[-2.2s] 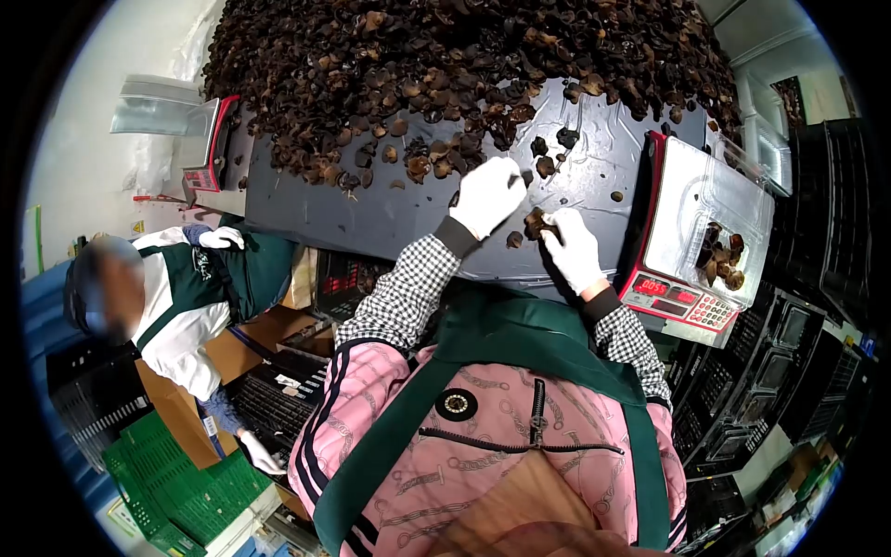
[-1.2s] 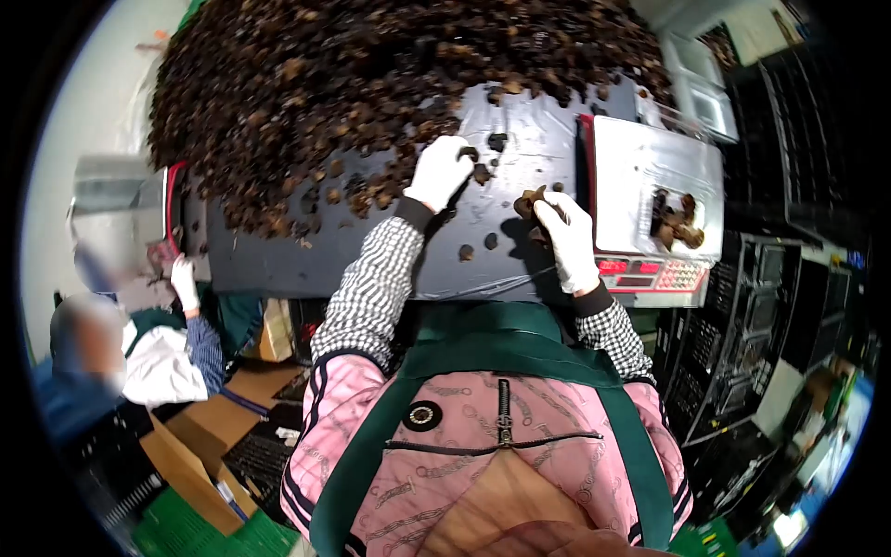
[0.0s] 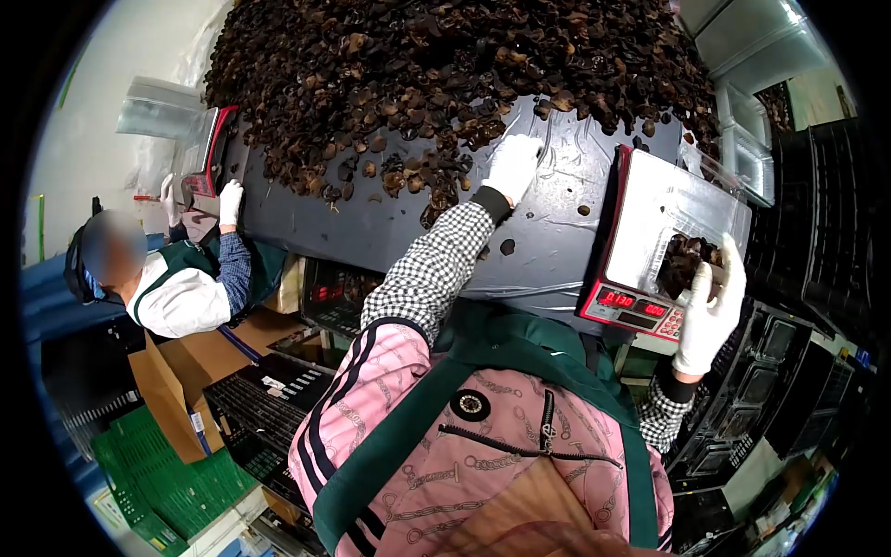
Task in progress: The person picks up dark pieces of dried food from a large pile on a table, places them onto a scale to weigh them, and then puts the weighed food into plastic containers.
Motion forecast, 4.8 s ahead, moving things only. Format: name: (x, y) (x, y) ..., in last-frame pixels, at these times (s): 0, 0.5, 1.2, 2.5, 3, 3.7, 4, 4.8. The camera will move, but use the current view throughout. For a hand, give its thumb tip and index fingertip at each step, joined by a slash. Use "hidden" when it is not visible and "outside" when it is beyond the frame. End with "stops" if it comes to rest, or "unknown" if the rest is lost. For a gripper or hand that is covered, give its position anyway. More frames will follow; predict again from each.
handful of dark dried mushrooms: hidden hidden (516, 148) (508, 247) (532, 280) (520, 297) (506, 292) (521, 287)
left hand: (533, 156)/(538, 147) (488, 187)/(504, 175) (472, 140)/(472, 131) (488, 247)/(494, 234) (523, 254)/(530, 243) (475, 217)/(479, 202) (457, 189)/(453, 171) (454, 236)/(454, 210)
right hand: (704, 267)/(726, 240) (547, 203)/(540, 195) (526, 146)/(527, 141) (511, 254)/(510, 235) (528, 253)/(515, 242) (512, 287)/(501, 281) (498, 300)/(495, 288) (521, 273)/(510, 272)

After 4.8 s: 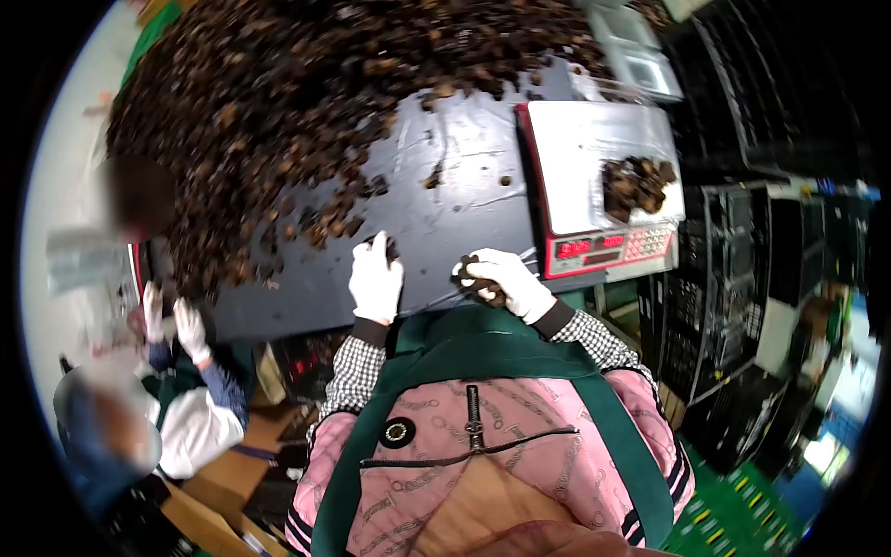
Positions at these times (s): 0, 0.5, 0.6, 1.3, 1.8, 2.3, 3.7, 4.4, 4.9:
handful of dark dried mushrooms: (479, 280) (635, 190) (624, 189) (638, 191) (646, 190) stops
left hand: (394, 260)/(383, 236) (383, 248)/(377, 231) (404, 241)/(398, 222) (590, 205)/(595, 172) (614, 170)/(621, 154) (630, 191)/(636, 178) (558, 115)/(562, 99) (487, 247)/(489, 235) (657, 212)/(669, 200)
right hand: (473, 266)/(463, 271) (641, 193)/(647, 172) (626, 187)/(630, 160) (672, 167)/(664, 147) (674, 195)/(677, 181) (672, 218)/(675, 206) (701, 228)/(706, 209) (703, 237)/(701, 221) (696, 234)/(695, 218)

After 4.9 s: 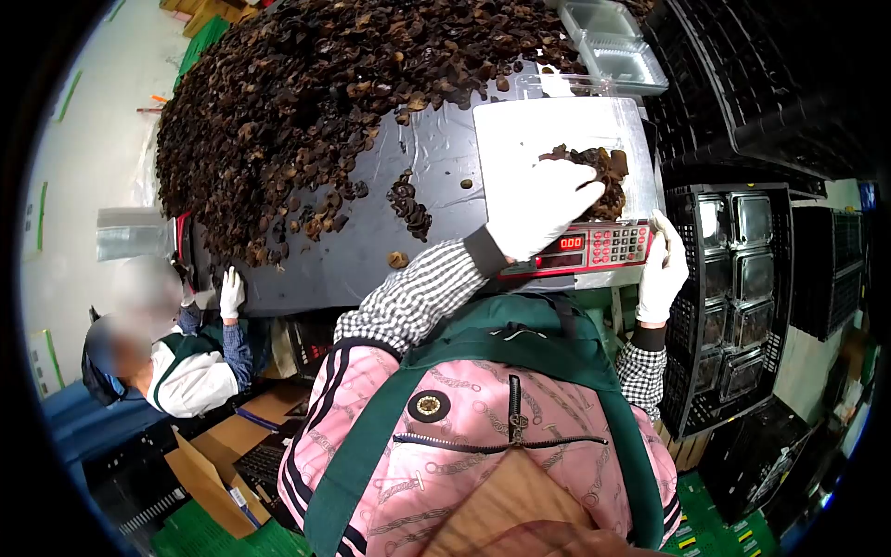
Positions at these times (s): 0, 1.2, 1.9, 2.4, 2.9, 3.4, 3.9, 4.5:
clear plastic clamshell container: (581, 150) (581, 150) (574, 152) (589, 173) (581, 184) (583, 181) (584, 178) (594, 211)
handful of dark dried mushrooms: (594, 178) (594, 178) (594, 178) (594, 178) (594, 178) (594, 178) (594, 178) (606, 209)
left hand: (582, 203)/(598, 187) (593, 239)/(611, 205) (532, 72)/(517, 71) (560, 132)/(564, 120) (532, 221)/(523, 190) (538, 220)/(533, 184) (447, 151)/(439, 135) (581, 180)/(574, 160)
right hand: (661, 233)/(660, 215) (599, 235)/(608, 206) (663, 209)/(667, 192) (683, 214)/(652, 197) (633, 221)/(629, 213) (636, 217)/(631, 213) (674, 248)/(658, 236) (619, 253)/(612, 236)

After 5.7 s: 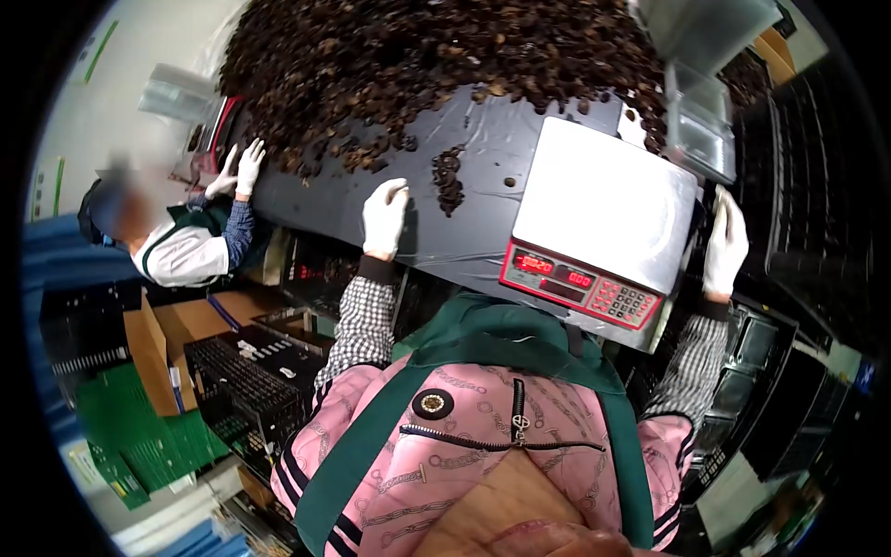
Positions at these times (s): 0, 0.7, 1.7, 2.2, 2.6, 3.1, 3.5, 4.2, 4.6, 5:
clear plastic clamshell container: (699, 125) (700, 125) (607, 195) (607, 191) (626, 198) stops
small clump of dark dried mushrooms: (448, 195) (417, 197) (367, 215) (579, 194) stops
left hand: (404, 192)/(402, 184) (400, 190)/(413, 185) (382, 204)/(379, 192) (516, 170)/(517, 160) (449, 181)/(453, 180) (391, 133)/(397, 131) (415, 150)/(418, 141) (387, 154)/(393, 145) (363, 156)/(374, 137) (343, 155)/(349, 142)
right hand: (722, 205)/(722, 190) (697, 162)/(688, 154) (569, 242)/(558, 217) (556, 253)/(555, 228) (476, 183)/(461, 187) (437, 167)/(418, 174) (431, 169)/(425, 170) (411, 180)/(413, 168) (415, 178)/(414, 175) (416, 183)/(416, 183)

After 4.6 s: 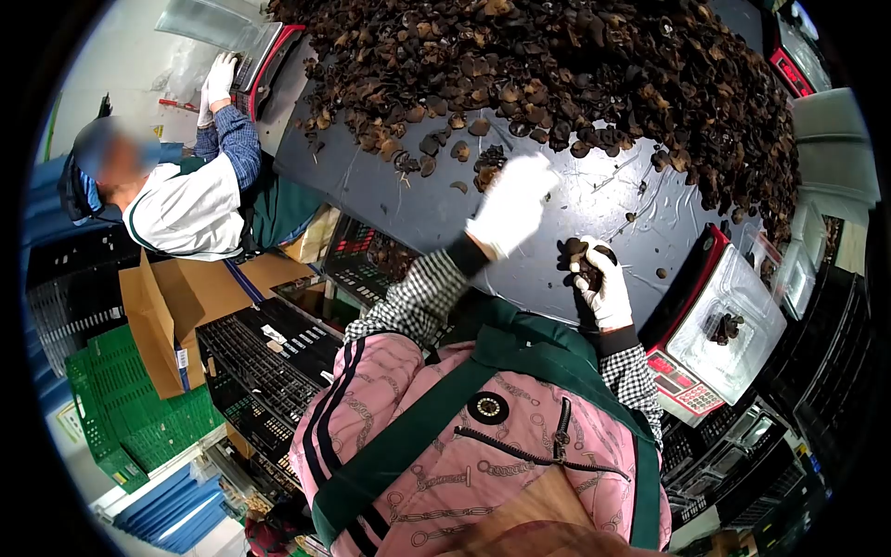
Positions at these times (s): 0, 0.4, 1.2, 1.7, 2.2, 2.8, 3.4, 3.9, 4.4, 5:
handful of dark dried mushrooms: (586, 265) (588, 273) (580, 275) (577, 277) (736, 368) (745, 355) (729, 346) stops
handful of dark dried mushrooms: hidden hidden hidden hidden hidden hidden hidden hidden (570, 272) (550, 295)
left hand: (532, 197)/(555, 178) (495, 178)/(509, 164) (493, 136)/(466, 111) (489, 144)/(486, 131) (729, 305)/(732, 295) (752, 377)/(766, 350) (657, 263)/(655, 258) (502, 177)/(510, 162) (435, 180)/(439, 164) (404, 152)/(403, 153)
right hand: (591, 251)/(585, 241) (592, 259)/(587, 254) (583, 260)/(578, 256) (582, 259)/(576, 258) (745, 360)/(751, 350) (763, 373)/(775, 359) (688, 329)/(679, 306) (601, 272)/(580, 260) (572, 250)/(554, 249) (542, 289)/(529, 281)

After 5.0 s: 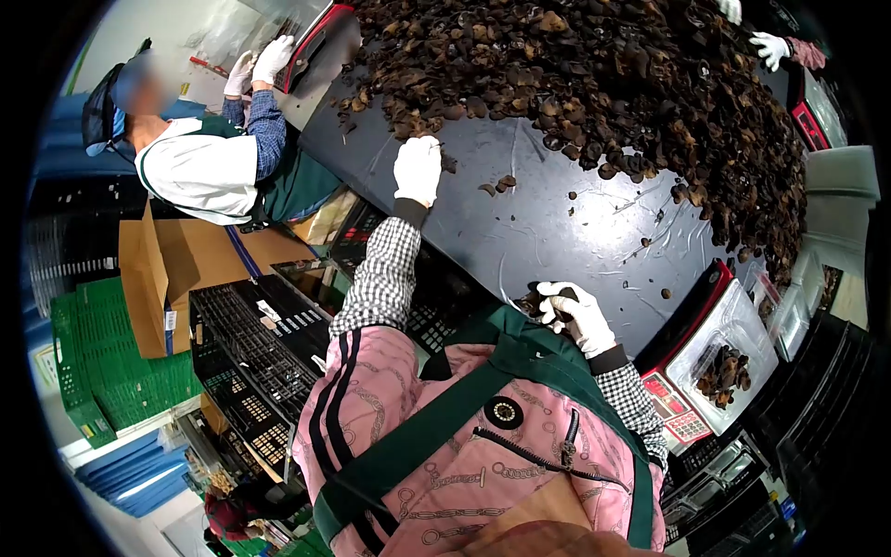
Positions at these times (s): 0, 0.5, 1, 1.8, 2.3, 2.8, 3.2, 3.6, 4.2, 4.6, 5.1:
handful of dark dried mushrooms: (561, 306) (580, 314) (596, 320) (602, 315) (743, 383) (735, 375) (727, 379) stops
handful of dark dried mushrooms: hidden hidden hidden hidden hidden (639, 289) (639, 289) (639, 289) (626, 273) (632, 276) (646, 277)
left hand: (439, 146)/(437, 147) (513, 193)/(519, 187) (534, 238)/(543, 233) (614, 329)/(633, 297) (637, 194)/(644, 161) (651, 182)/(653, 171) (632, 193)/(633, 182) (626, 195)/(642, 188) (606, 168)/(617, 162) (608, 245)/(612, 227) (597, 237)/(607, 230)
right hand: (557, 298)/(544, 289) (576, 292)/(563, 289) (604, 299)/(586, 302) (610, 307)/(602, 289) (741, 393)/(748, 388) (741, 380)/(762, 373) (694, 258)/(702, 242) (682, 235)/(683, 236) (615, 283)/(636, 262) (636, 275)/(635, 267) (648, 272)/(644, 260)

